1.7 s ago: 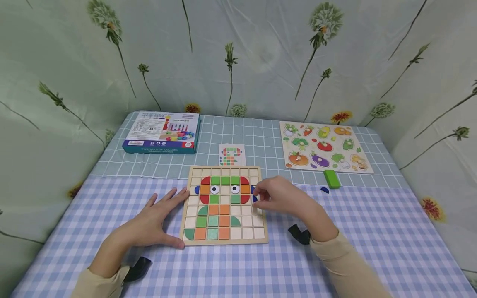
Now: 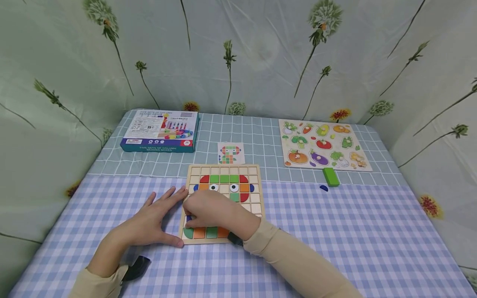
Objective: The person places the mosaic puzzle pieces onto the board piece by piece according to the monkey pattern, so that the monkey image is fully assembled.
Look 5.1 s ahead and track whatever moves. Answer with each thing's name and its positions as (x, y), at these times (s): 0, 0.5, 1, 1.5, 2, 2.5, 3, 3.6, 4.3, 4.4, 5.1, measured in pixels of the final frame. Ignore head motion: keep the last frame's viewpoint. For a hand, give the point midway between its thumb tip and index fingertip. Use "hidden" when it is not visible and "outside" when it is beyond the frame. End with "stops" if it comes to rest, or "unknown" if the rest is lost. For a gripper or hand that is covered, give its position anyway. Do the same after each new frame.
blue semicircle mosaic piece: (324, 188) (324, 188) (324, 188) (324, 188) (324, 188) (324, 188) (324, 188) (319, 193) (319, 196) (319, 195) (305, 191)
right hand: (185, 225) (185, 224) (184, 224) (188, 221) (237, 195) (308, 189) (319, 193) (316, 196) (318, 201) (318, 201) (302, 196)

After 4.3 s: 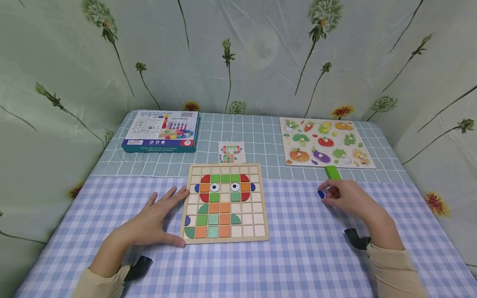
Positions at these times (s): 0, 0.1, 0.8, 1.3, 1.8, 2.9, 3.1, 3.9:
blue semicircle mosaic piece: (321, 195) (321, 194) (307, 189) (260, 190) (219, 197) (190, 208) stops
right hand: (320, 200) (320, 199) (304, 195) (258, 195) (215, 201) (186, 210) (186, 209) unknown

